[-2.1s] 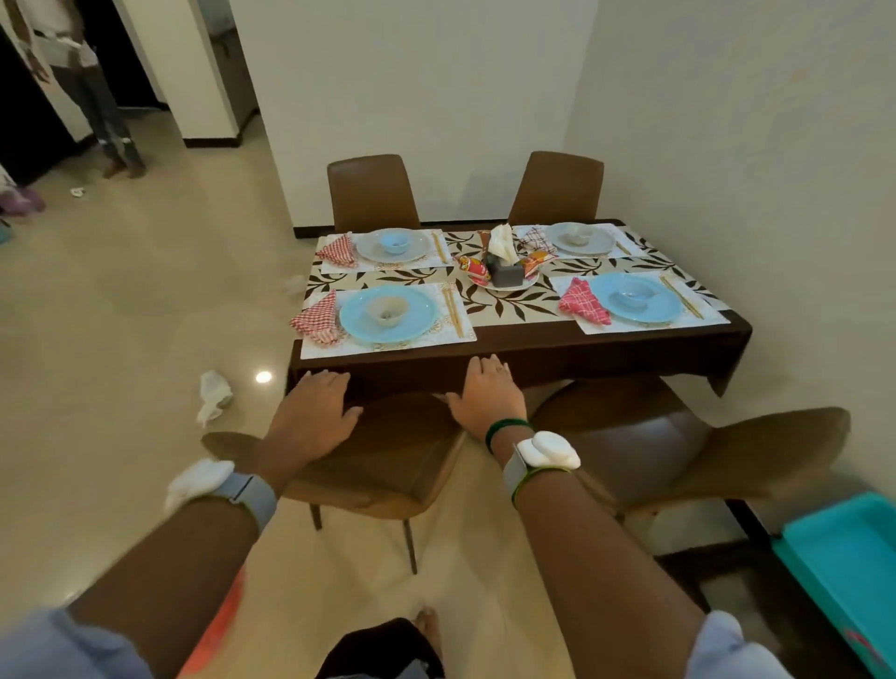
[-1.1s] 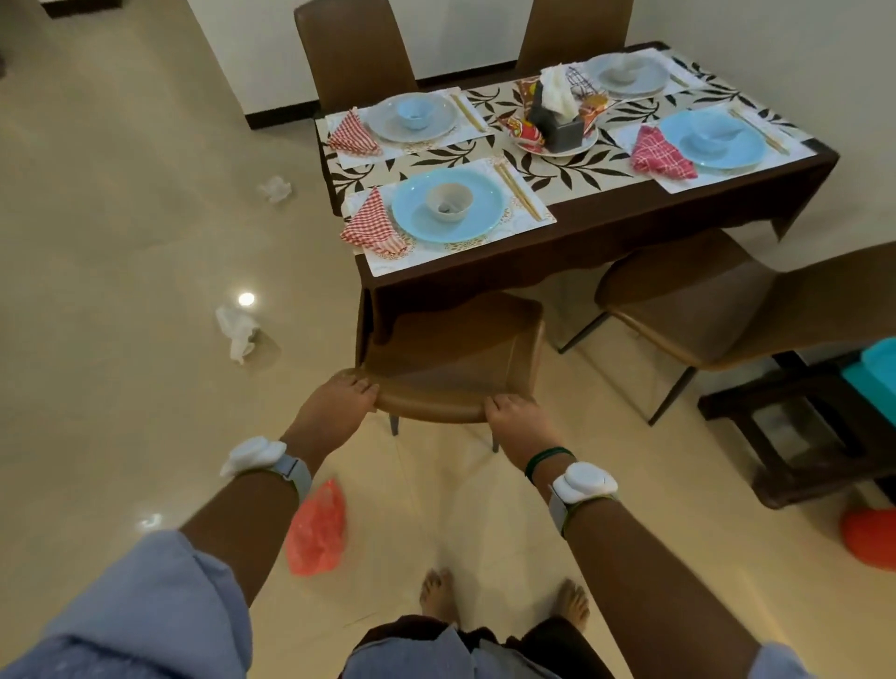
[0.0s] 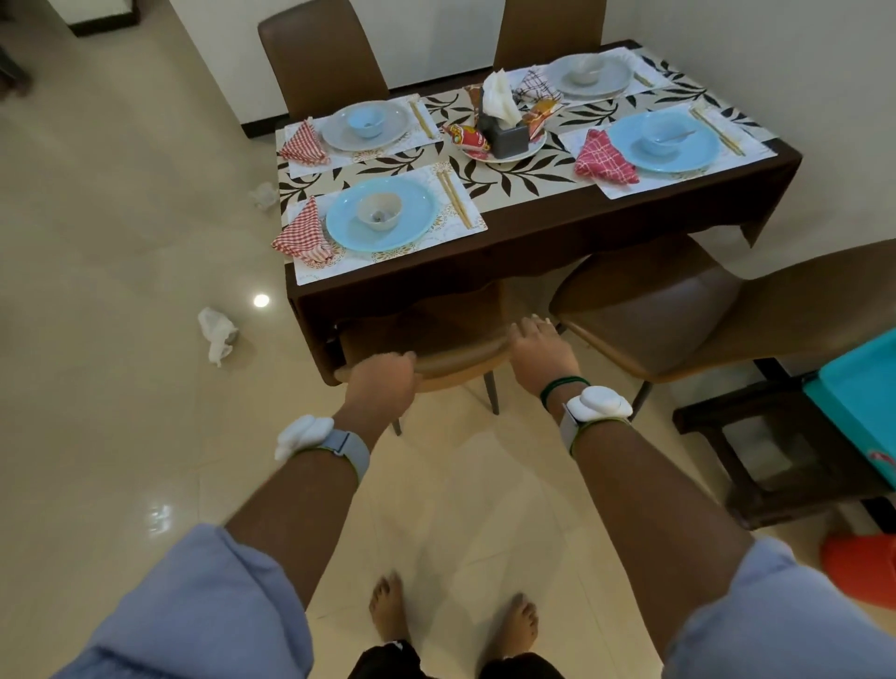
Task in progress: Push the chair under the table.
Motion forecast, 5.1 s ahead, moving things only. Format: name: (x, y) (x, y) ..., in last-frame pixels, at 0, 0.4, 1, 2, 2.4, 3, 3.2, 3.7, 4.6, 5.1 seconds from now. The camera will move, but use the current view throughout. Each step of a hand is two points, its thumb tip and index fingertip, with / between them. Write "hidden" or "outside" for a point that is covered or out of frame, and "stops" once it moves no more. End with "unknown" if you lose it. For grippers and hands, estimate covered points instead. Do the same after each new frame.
brown dining chair: (427, 343) (384, 361) stops
brown dining chair: (686, 311) (686, 311) (686, 311) (672, 305) (658, 292) (653, 281) stops
left hand: (417, 368)/(410, 360) (585, 323)/(569, 284) (779, 313)/(754, 283) (774, 346)/(778, 318) (661, 325)/(663, 297) (625, 301)/(604, 288) (542, 306)/(502, 291) (262, 356)/(219, 357) (57, 247)/(30, 233) (78, 160)/(65, 147)
right hand: (530, 350)/(522, 321) (670, 339)/(689, 298) (855, 302)/(874, 279) (859, 303)/(844, 304) (759, 303)/(756, 313) (676, 280)/(685, 265) (579, 269)/(582, 242) (314, 303)/(323, 272) (145, 213)/(163, 195) (160, 133)/(179, 122)

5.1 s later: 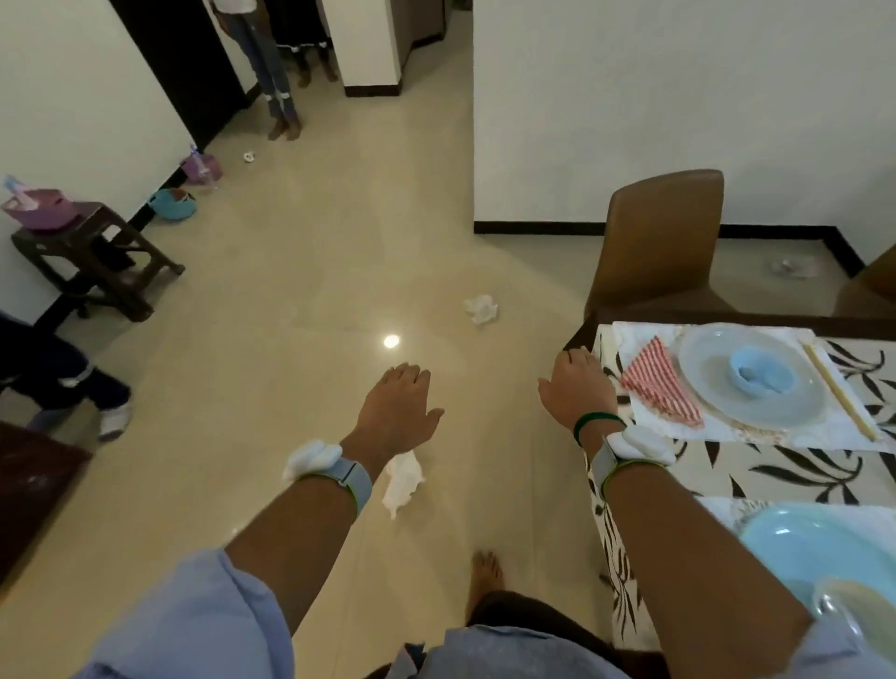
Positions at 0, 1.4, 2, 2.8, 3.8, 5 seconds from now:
brown dining chair: (658, 252) (658, 252) (658, 252) (664, 235) (711, 220) (715, 211)
left hand: (442, 407)/(423, 371) (612, 150)/(624, 138) (694, 162)/(722, 169) (695, 171)/(696, 178) (762, 171)/(763, 182) (769, 172)/(764, 181)
right hand: (544, 381)/(567, 364) (666, 177)/(682, 185) (688, 213)/(694, 227) (621, 189)/(617, 199) (658, 177)/(659, 176) (657, 183)/(661, 185)

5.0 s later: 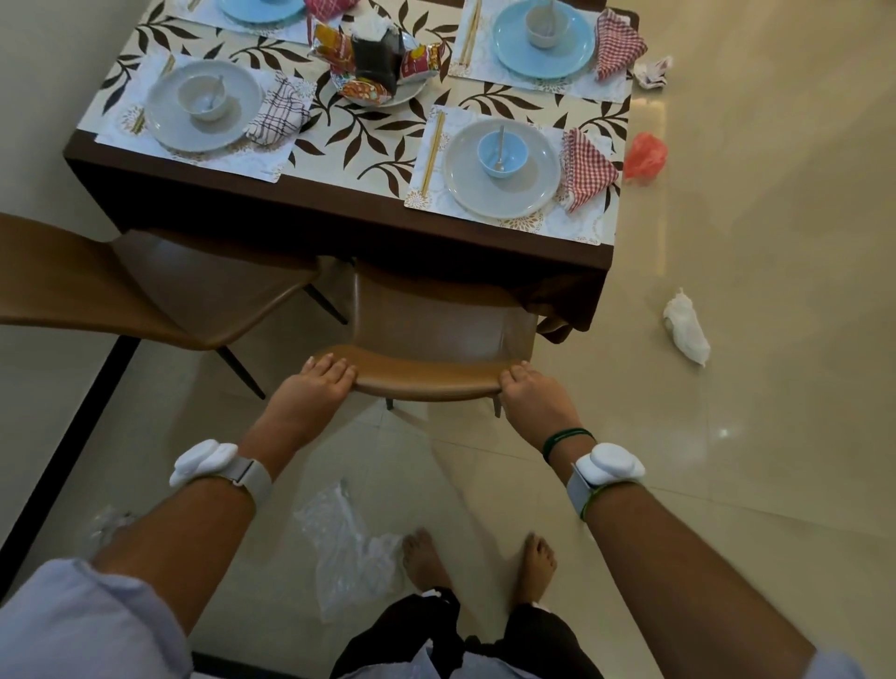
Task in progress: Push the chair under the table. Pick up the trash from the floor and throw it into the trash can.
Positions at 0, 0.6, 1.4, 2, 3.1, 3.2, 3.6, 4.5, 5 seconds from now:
brown dining chair: (437, 343) (418, 337) (449, 348) (441, 347) (429, 348) stops
brown dining chair: (154, 287) (154, 287) (154, 287) (154, 287) (109, 278) (108, 274) (120, 277) (85, 281) outside
left hand: (305, 403)/(333, 376) (272, 381)/(306, 357) (347, 392)/(354, 363) (295, 382)/(322, 356) outside outside (6, 331)/(25, 307) (4, 347)/outside outside
right hand: (515, 403)/(516, 387) (477, 396)/(479, 381) (497, 412)/(514, 394) (466, 421)/(467, 405) outside/(9, 300) outside/(16, 299) (75, 328)/(71, 309) (97, 336)/(107, 305) outside

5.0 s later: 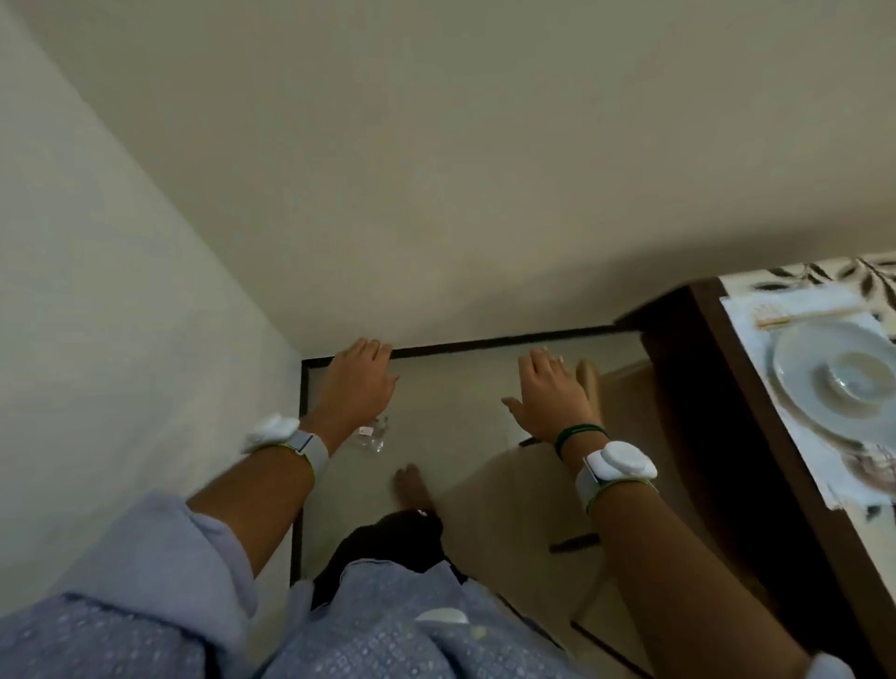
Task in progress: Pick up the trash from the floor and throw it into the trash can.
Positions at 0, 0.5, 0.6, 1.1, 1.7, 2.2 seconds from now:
left hand: (391, 381)/(381, 352) (285, 378)/(267, 359) (274, 373)/(254, 356) (272, 403)/(238, 411) (404, 363)/(384, 393) (399, 311)/(374, 347)
right hand: (505, 398)/(527, 359) (361, 342)/(354, 302) (337, 338)/(325, 301) (299, 343)/(261, 332) (371, 307)/(328, 321) (378, 270)/(336, 284)

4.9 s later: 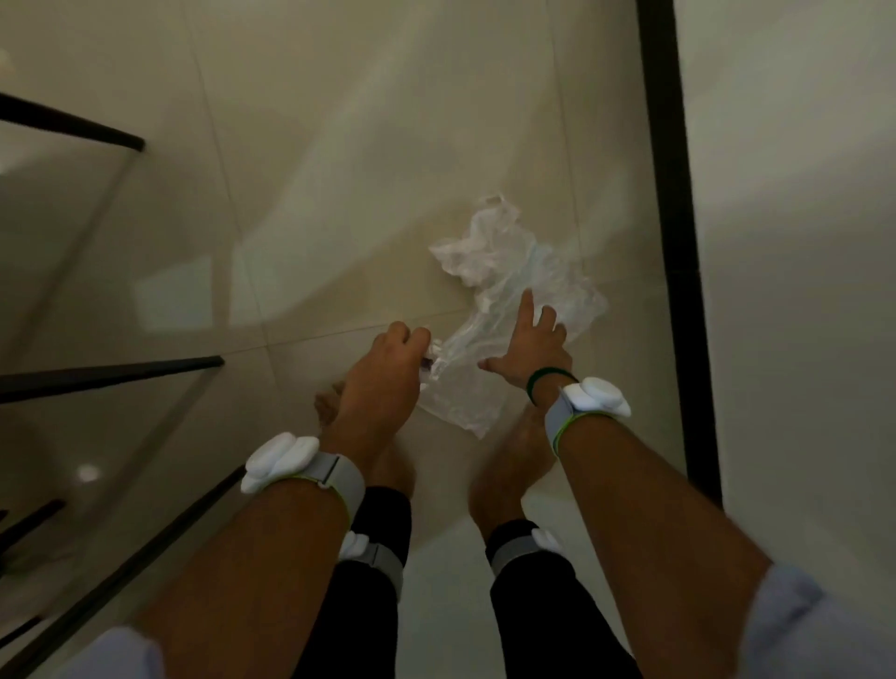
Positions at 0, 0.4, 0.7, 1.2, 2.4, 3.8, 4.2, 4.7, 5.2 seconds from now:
small clear printed wrapper: (431, 360) (409, 365) (420, 384) (395, 343) outside outside outside outside outside
translucent plastic bag: (504, 336) (506, 327) (451, 339) (391, 302) outside outside outside outside outside
crumpled white plastic scrap: (483, 245) (483, 245) (483, 245) (483, 245) outside outside outside outside hidden
left hand: (408, 368)/(417, 355) (392, 374)/(397, 364) (408, 389)/(420, 370) (379, 345)/(387, 327) outside outside outside outside outside
right hand: (477, 363)/(530, 290) (475, 365)/(496, 334) (452, 349)/(461, 347) (432, 262)/(449, 255) outside outside outside outside unknown

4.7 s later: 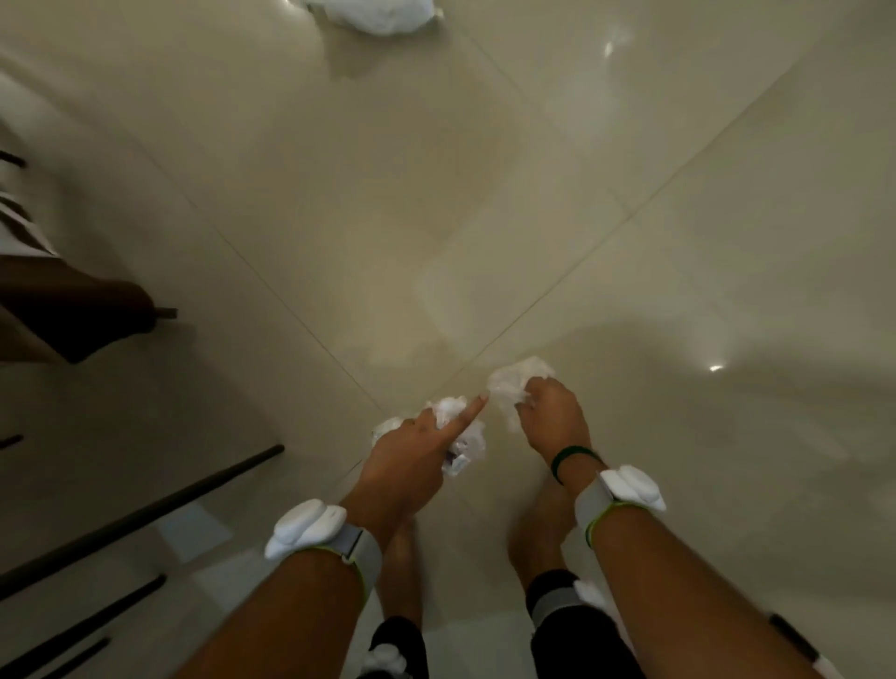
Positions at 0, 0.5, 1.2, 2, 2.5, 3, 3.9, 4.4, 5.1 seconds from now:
small clear printed wrapper: (459, 456) (468, 189) outside (249, 9) outside outside outside outside outside
translucent plastic bag: (388, 430) (319, 194) outside (177, 34) hidden hidden hidden hidden hidden
small crumpled translucent plastic piece: (517, 382) (400, 60) outside outside outside hidden hidden hidden hidden
white plastic bag: (375, 14) (375, 14) (375, 14) outside outside outside outside outside outside
left hand: (444, 453)/(476, 390) (433, 189)/(394, 14) outside (241, 14)/outside outside outside outside outside outside
right hand: (522, 400)/(526, 397) (429, 51)/(423, 103) outside outside outside outside outside outside outside

